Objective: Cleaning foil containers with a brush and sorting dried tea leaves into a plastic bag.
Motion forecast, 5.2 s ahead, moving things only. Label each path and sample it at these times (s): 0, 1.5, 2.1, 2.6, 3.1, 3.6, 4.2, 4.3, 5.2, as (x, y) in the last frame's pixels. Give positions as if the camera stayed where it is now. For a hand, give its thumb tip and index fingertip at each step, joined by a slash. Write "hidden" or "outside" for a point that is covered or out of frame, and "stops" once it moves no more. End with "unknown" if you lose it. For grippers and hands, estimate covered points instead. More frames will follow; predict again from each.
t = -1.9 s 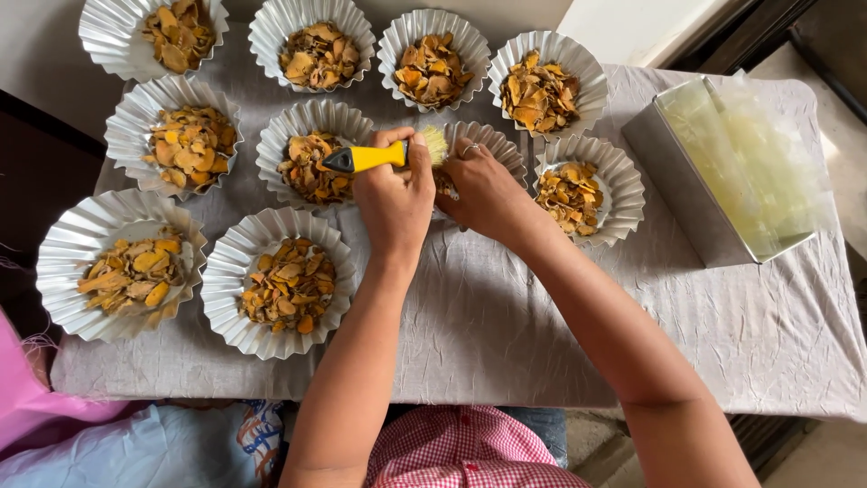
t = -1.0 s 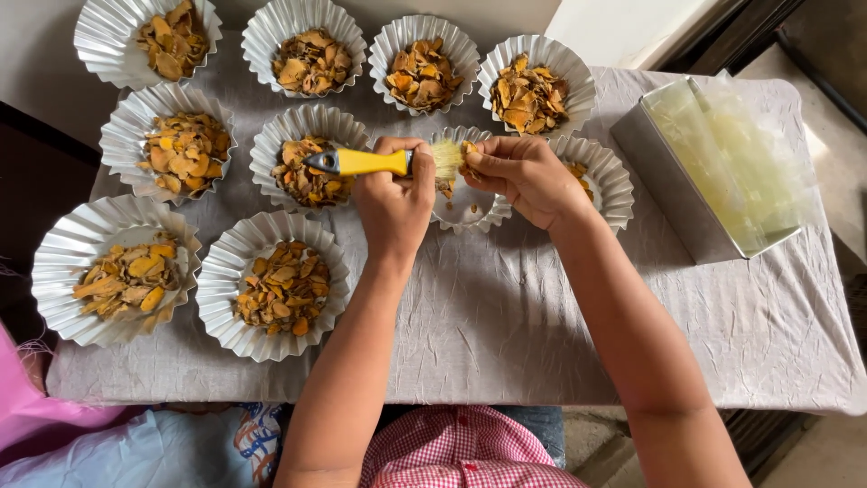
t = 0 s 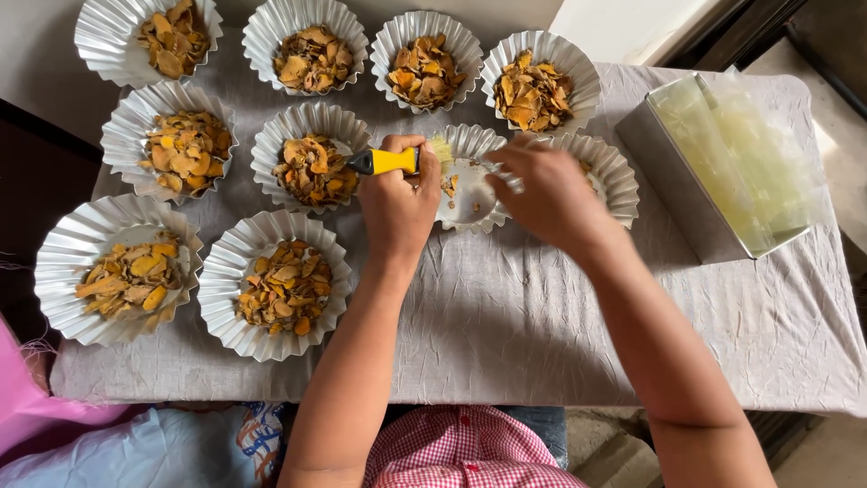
right hand: (491, 180)/(484, 165) (461, 211)/(465, 210) (443, 195)/(442, 184) (442, 204)/(442, 185) (432, 192)/(440, 192) (475, 156)/(478, 144) (552, 176)/(557, 170) (503, 176)/(504, 162) (476, 150)/(473, 153)

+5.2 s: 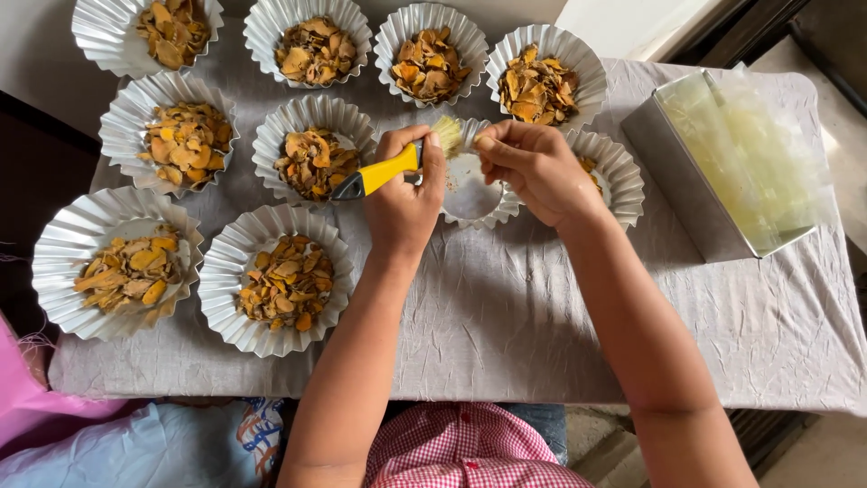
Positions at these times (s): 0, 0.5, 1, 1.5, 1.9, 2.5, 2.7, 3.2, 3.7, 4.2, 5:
yellow-handled brush: (396, 165) (393, 161) (365, 172) (367, 175) (382, 202) (308, 122) (320, 115) stops
fluted foil container: (474, 179) (474, 179) (494, 169) (781, 299) (747, 307) (756, 318) stops
fluted foil container: (606, 179) (606, 179) (606, 179) (606, 179) (606, 179) (606, 179) (606, 179) (510, 190) (476, 172) (478, 169) (483, 161)
portion of dried tea leaves: (588, 172) (588, 172) (588, 172) (588, 172) (588, 172) (588, 172) (588, 172) (512, 201) (482, 179) (480, 174) (480, 165)
left hand: (431, 134)/(428, 126) (431, 134)/(426, 128) (413, 133)/(407, 121) (409, 137)/(406, 126) (437, 165)/(433, 145) (267, 112)/(334, 78) (268, 119)/(332, 73) (415, 189)/(443, 172) (439, 239)/(472, 197) (477, 244)/(490, 207) (611, 149)/(600, 146)
right hand: (484, 144)/(480, 148) (566, 193)/(548, 153) (493, 232)/(498, 230) (717, 345)/(724, 339) (704, 358)/(705, 351) (607, 309)/(637, 254) (566, 251)/(584, 206) (506, 267)/(503, 249) (691, 188)/(696, 175) (768, 143)/(770, 146) (750, 183)/(778, 188)

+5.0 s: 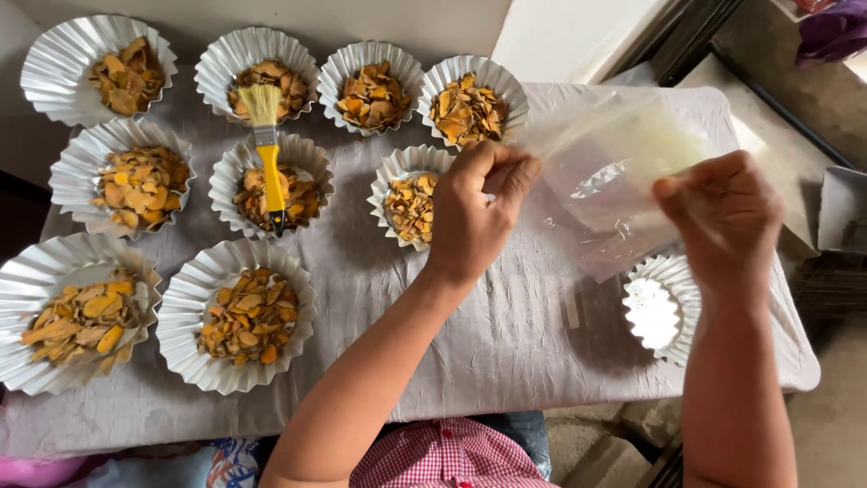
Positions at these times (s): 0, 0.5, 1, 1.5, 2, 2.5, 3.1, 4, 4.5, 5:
clear plastic zip bag: (596, 183) (500, 201) (497, 200) (497, 188) (469, 221) (480, 214) (490, 195) (470, 197) (457, 201) (482, 186)
portion of dried tea leaves: (410, 206) (410, 206) (410, 206) (410, 206) (410, 206) (410, 206) (410, 206) (432, 188) (437, 185) (478, 179)
left hand: (532, 167)/(525, 164) (437, 211)/(433, 209) (435, 209)/(433, 205) (461, 206)/(454, 202) (479, 243)/(480, 234) (447, 234)/(487, 187) (405, 226)/(415, 199) (437, 208)/(434, 195) (443, 189)/(441, 175) (403, 239)/(416, 191)
right hand: (661, 188)/(685, 190) (677, 166)/(680, 168) (678, 150)/(672, 152) (470, 276)/(544, 124) (442, 246)/(465, 168) (438, 266)/(479, 161) (464, 233)/(500, 141) (442, 236)/(471, 142) (423, 243)/(461, 149) (454, 228)/(495, 131)

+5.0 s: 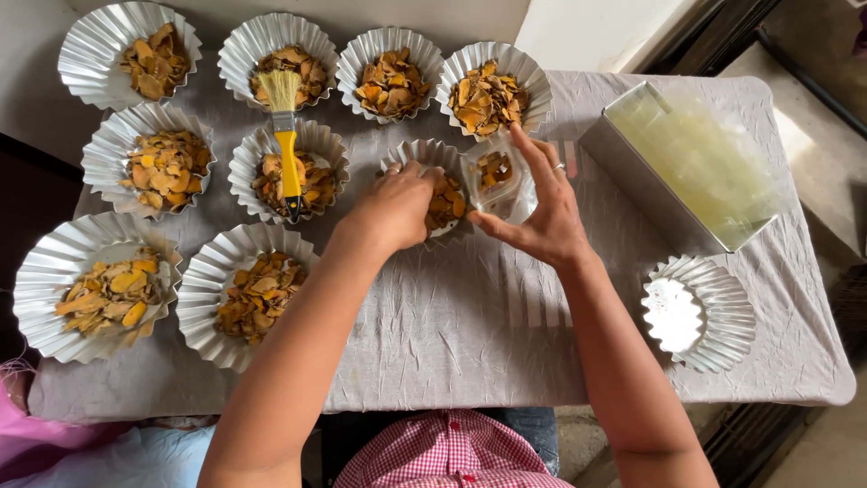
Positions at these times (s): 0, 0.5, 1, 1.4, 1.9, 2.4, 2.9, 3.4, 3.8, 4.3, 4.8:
clear plastic zip bag: (499, 178) (489, 184) (477, 183) (499, 182) (515, 184) (489, 188) (488, 191) (500, 184) (499, 185) stops
portion of dried tea leaves: (493, 169) (481, 175) (461, 172) (485, 178) (506, 179) (486, 183) (469, 176) (490, 179) (491, 177) (490, 182) (480, 181)
left hand: (418, 229)/(432, 181) (427, 183)/(427, 175) (464, 153)/(466, 144) (433, 143)/(457, 129) (447, 221)/(442, 190) (417, 179)/(426, 176) (468, 180)/(485, 179) (417, 224)/(431, 187) (426, 217)/(434, 207) (424, 204)/(440, 187) (475, 170)/(487, 163)
right hand: (468, 219)/(514, 121) (466, 230)/(501, 135) (441, 220)/(490, 129) (467, 224)/(515, 129) (478, 230)/(528, 128) (466, 239)/(497, 140) (448, 227)/(485, 129) (467, 231)/(509, 129) (471, 231)/(506, 133) (472, 233)/(503, 136) (462, 229)/(498, 136)

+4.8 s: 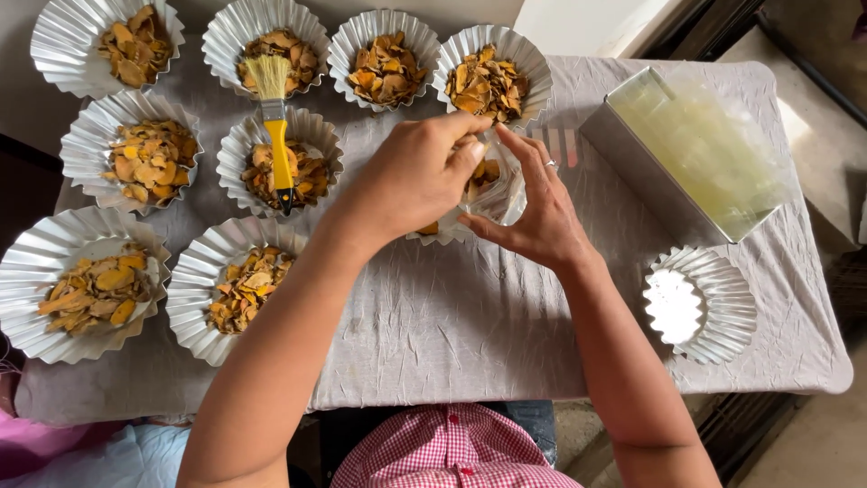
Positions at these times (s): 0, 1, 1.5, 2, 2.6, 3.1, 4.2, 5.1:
portion of dried tea leaves: (482, 175) (498, 166) (495, 167) (493, 170) (479, 181) (488, 176) (501, 168) (501, 163)
left hand: (475, 162)/(487, 153) (448, 199)/(446, 184) (452, 207)/(455, 206) (464, 130)/(473, 137) (440, 219)/(447, 208) (478, 156)/(478, 164) (440, 208)/(442, 202) (440, 212)/(446, 206)
right hand: (461, 222)/(498, 125) (472, 212)/(518, 114) (475, 217)/(513, 120) (475, 220)/(515, 124) (463, 233)/(495, 132) (464, 223)/(497, 127) (477, 219)/(522, 120) (473, 211)/(524, 117)

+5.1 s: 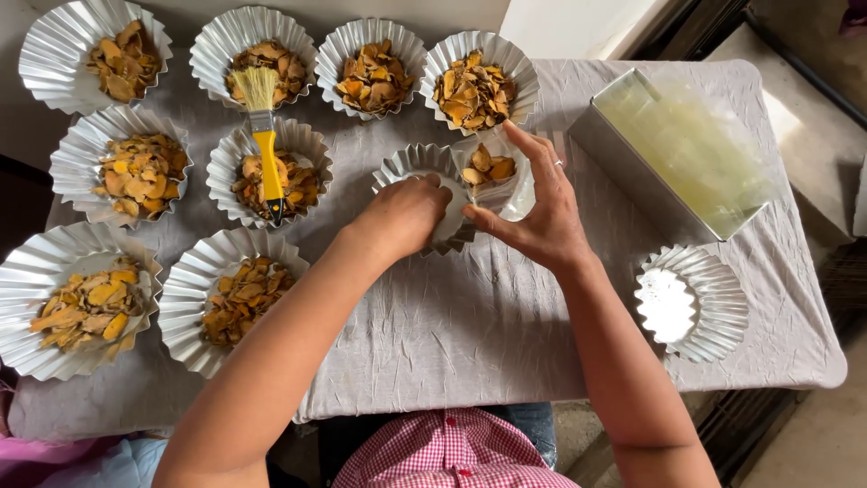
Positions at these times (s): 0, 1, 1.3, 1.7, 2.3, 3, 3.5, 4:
clear plastic zip bag: (494, 174) (503, 169) (492, 177) (495, 176) (492, 180) (492, 205) (462, 220) (525, 237)
portion of dried tea leaves: (488, 167) (498, 165) (486, 173) (489, 172) (487, 175) (494, 226) (462, 239) (520, 256)
left hand: (431, 216)/(438, 210) (405, 212)/(410, 214) (420, 212)/(426, 215) (430, 170)/(429, 178) (486, 204)/(481, 176) (463, 202)/(469, 197) (474, 185)/(466, 180) (487, 218)/(489, 223)
right hand: (462, 214)/(509, 120) (469, 208)/(523, 112) (459, 217)/(507, 124) (465, 213)/(514, 125) (462, 231)/(522, 124) (503, 155)/(498, 174) (471, 163)/(472, 176) (551, 187)/(540, 200)

